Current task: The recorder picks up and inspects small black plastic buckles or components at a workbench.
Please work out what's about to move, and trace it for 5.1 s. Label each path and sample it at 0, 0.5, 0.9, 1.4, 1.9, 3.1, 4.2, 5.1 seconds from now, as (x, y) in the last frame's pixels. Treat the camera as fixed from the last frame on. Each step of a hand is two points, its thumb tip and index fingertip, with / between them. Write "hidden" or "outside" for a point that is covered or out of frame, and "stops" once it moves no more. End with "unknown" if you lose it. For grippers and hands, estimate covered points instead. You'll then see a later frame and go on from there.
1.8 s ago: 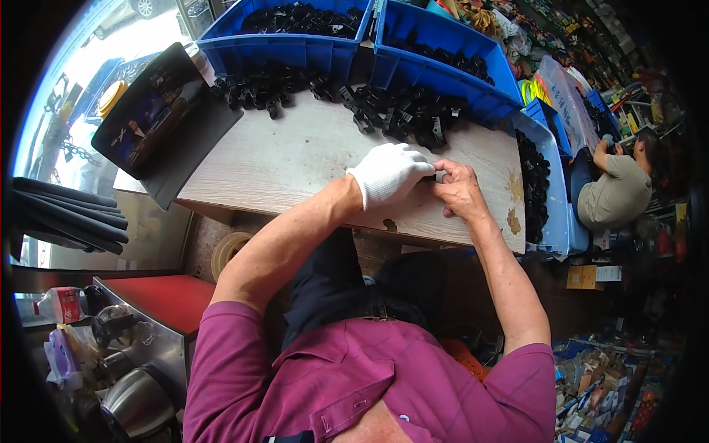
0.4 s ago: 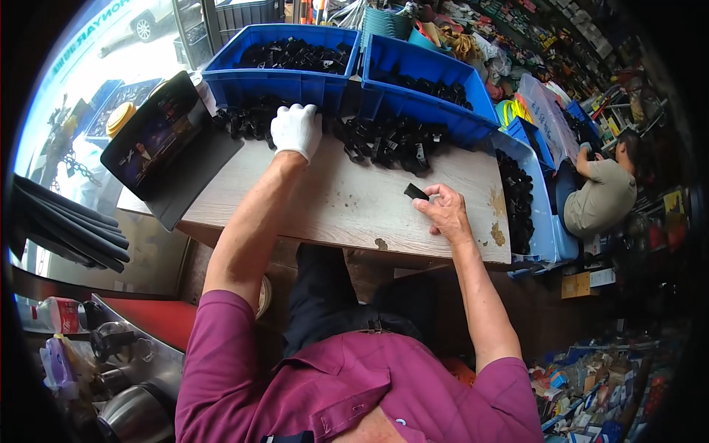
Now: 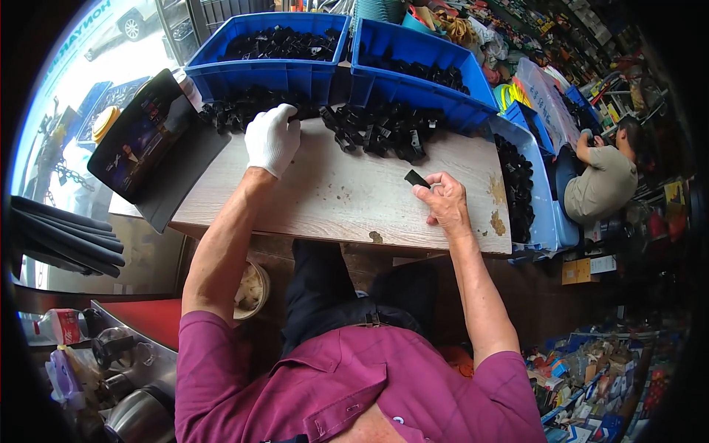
black plastic buckle insert: (295, 116) (327, 166) (343, 170) (340, 168) (397, 190) hidden hidden hidden
black plastic buckle insert: hidden (294, 135) (294, 135) (294, 135) (294, 135) (294, 135) (308, 142) (341, 161)
black plastic buckle: hidden (416, 140) (416, 140) (421, 149) (405, 189) (411, 192) hidden hidden
left hand: (294, 120)/(294, 111) (318, 172)/(320, 167) (335, 176)/(336, 173) (330, 174)/(337, 162) (387, 191)/(398, 178) (389, 205)/(402, 191) (303, 157)/(316, 146) (327, 167)/(336, 153)
right hand: (414, 188)/(422, 185) (493, 147)/(496, 154) (422, 144)/(430, 145) (418, 157)/(425, 155) (403, 199)/(405, 188) (406, 201)/(402, 188) (484, 147)/(489, 152) (399, 166)/(407, 165)

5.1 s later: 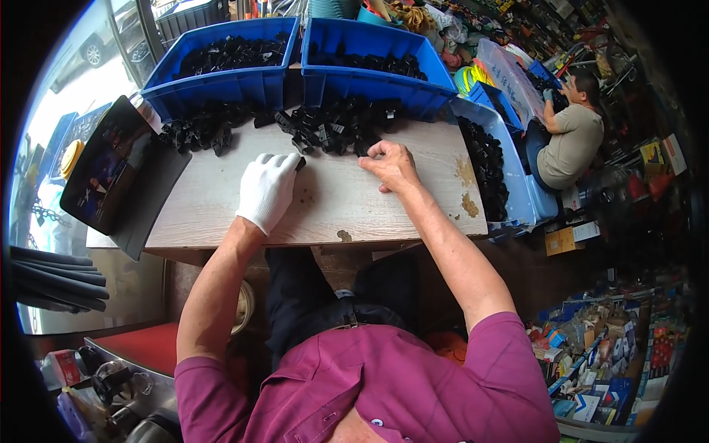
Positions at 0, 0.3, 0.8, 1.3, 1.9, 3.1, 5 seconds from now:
black plastic buckle insert: (300, 164) (298, 164) (301, 165) (362, 185) hidden hidden hidden
black plastic buckle: (364, 151) (374, 179) (376, 176) (373, 183) (383, 183) hidden hidden
black plastic buckle: hidden (385, 147) (385, 147) (385, 147) (385, 147) (385, 147) (375, 174)
black plastic buckle insert: hidden hidden hidden hidden hidden (260, 138) (369, 177)
left hand: (288, 172)/(295, 157) (291, 169)/(294, 162) (293, 172)/(299, 157) (352, 187)/(362, 173) (361, 196)/(372, 182) (258, 134)/(252, 137) (360, 175)/(369, 166)
right hand: (361, 161)/(370, 159) (369, 167)/(377, 167) (377, 188)/(376, 169) (372, 193)/(369, 180) (376, 193)/(370, 181) (433, 140)/(438, 143) (378, 184)/(375, 175)

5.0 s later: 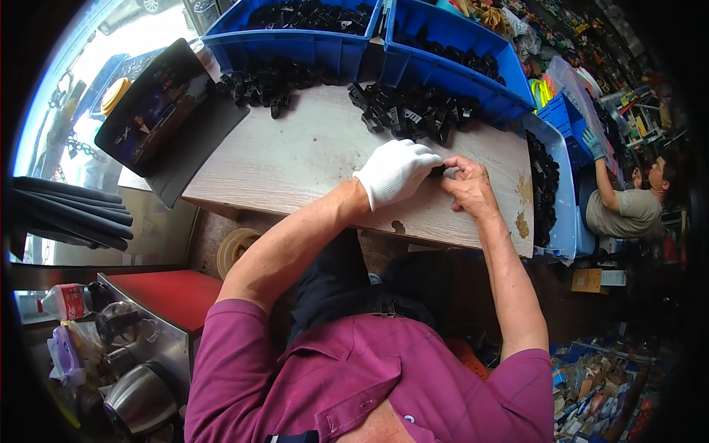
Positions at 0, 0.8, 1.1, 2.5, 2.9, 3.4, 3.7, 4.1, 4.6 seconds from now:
black plastic buckle: (440, 169) (444, 167) (512, 143) hidden hidden hidden hidden hidden hidden
black plastic buckle: hidden hidden hidden (461, 124) (471, 130) (474, 157) (471, 158) (464, 153) (447, 159)
left hand: (424, 167)/(435, 160) (308, 114)/(300, 99) (276, 105)/(267, 107) (308, 107)/(309, 99) stops
right hand: (439, 180)/(437, 169) (442, 180)/(448, 174) (509, 149)/(513, 152) (458, 105)/(464, 111) (470, 128)/(473, 129) (474, 152)/(476, 157) (472, 153)/(474, 158) (469, 147)/(470, 153) (443, 163)/(454, 162)

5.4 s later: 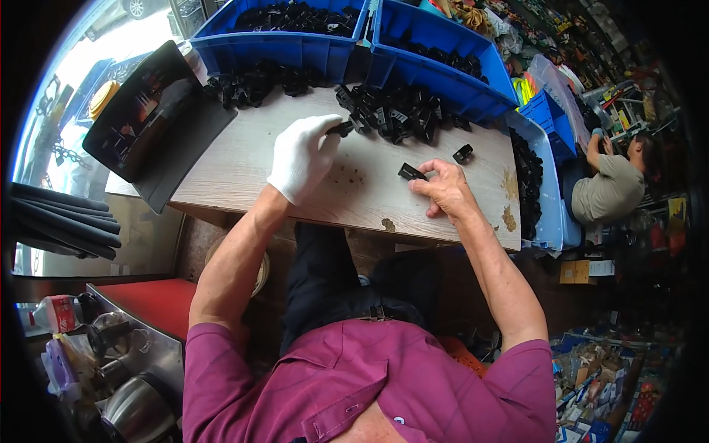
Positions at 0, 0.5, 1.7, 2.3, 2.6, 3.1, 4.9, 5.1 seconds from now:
black plastic buckle: (411, 173) (423, 179) (413, 182) (434, 168) (485, 147) hidden hidden hidden
black plastic buckle: (463, 154) (463, 154) (463, 154) (463, 154) (463, 154) (463, 154) (418, 176) (426, 176)
black plastic buckle insert: hidden hidden hidden hidden (305, 106) (306, 109) (396, 164) (415, 175)
left hand: (333, 136)/(339, 120) (405, 186)/(416, 176) (383, 209)/(405, 179) (301, 101)/(295, 92) (316, 119)/(305, 113) (310, 111)/(303, 110) (379, 165)/(388, 153) (403, 172)/(413, 163)
right hand: (410, 183)/(415, 174) (415, 190)/(408, 174) (406, 191)/(404, 179) (435, 176)/(440, 174) (485, 149)/(490, 154) (479, 150)/(484, 139) (421, 185)/(423, 176) (421, 185)/(421, 175)

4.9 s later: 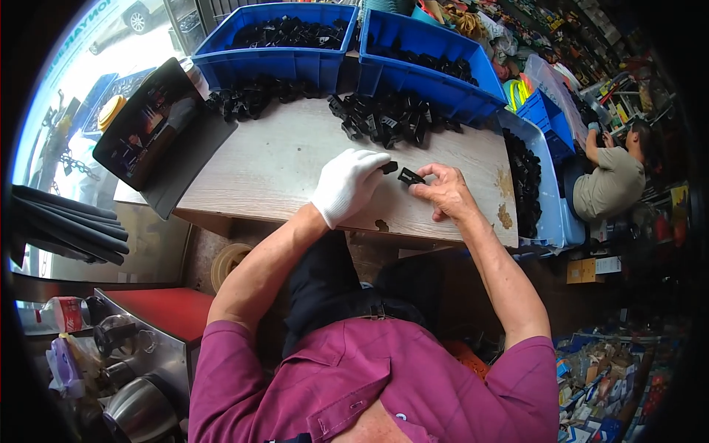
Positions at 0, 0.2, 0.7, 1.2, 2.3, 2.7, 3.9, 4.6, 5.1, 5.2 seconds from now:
black plastic buckle insert: (389, 167) (408, 177) (413, 180) hidden hidden hidden hidden hidden hidden hidden
black plastic buckle: hidden hidden hidden hidden (453, 125) (453, 125) (454, 125) (430, 150) stops
left hand: (373, 169)/(381, 157) (397, 175)/(406, 166) (403, 178)/(416, 169) (404, 187)/(420, 176) (267, 101)/(275, 84) (296, 136)/(309, 127) (324, 154)/(334, 138) (331, 156)/(335, 148) stops
right hand: (415, 187)/(418, 178) (415, 187)/(416, 178) (417, 190)/(414, 180) (418, 190)/(416, 180) (417, 183)/(423, 179) (415, 181)/(420, 178) (445, 126)/(456, 118) (433, 156)/(442, 162) (427, 161)/(428, 143) (427, 161)/(433, 151)

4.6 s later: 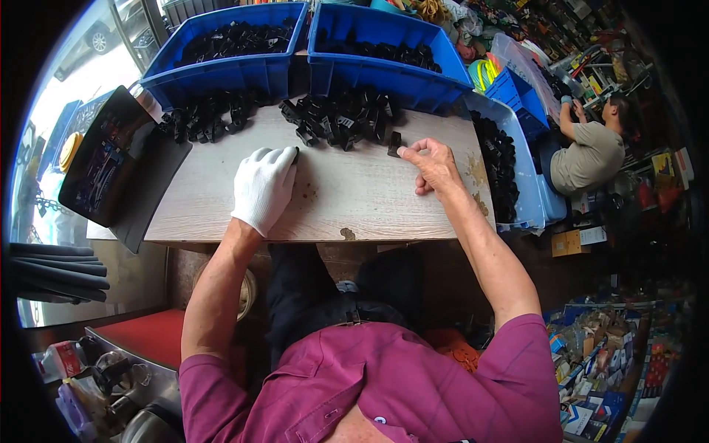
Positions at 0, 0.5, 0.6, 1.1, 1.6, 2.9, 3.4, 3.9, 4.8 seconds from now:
black plastic buckle insert: (296, 154) (297, 156) (298, 156) (287, 157) (308, 171) hidden hidden hidden hidden
black plastic buckle: (395, 145) (394, 145) (396, 149) (382, 168) (372, 174) (376, 176) (384, 164) hidden hidden
black plastic buckle insert: hidden hidden hidden hidden hidden hidden (252, 132) (282, 153) (290, 152)
left hand: (290, 165)/(293, 156) (289, 165)/(294, 154) (290, 163)/(295, 153) (293, 158)/(288, 146) (299, 178)/(303, 166) (272, 129)/(271, 114) (254, 132)/(248, 134) (278, 158)/(280, 147) (281, 158)/(287, 145)
right hand: (399, 152)/(410, 156) (393, 157)/(394, 138) (393, 157)/(400, 145) (379, 178)/(385, 167) (371, 184)/(377, 172) (372, 185)/(379, 175) (384, 171)/(391, 168) (420, 122)/(424, 128) (386, 167)/(394, 162)

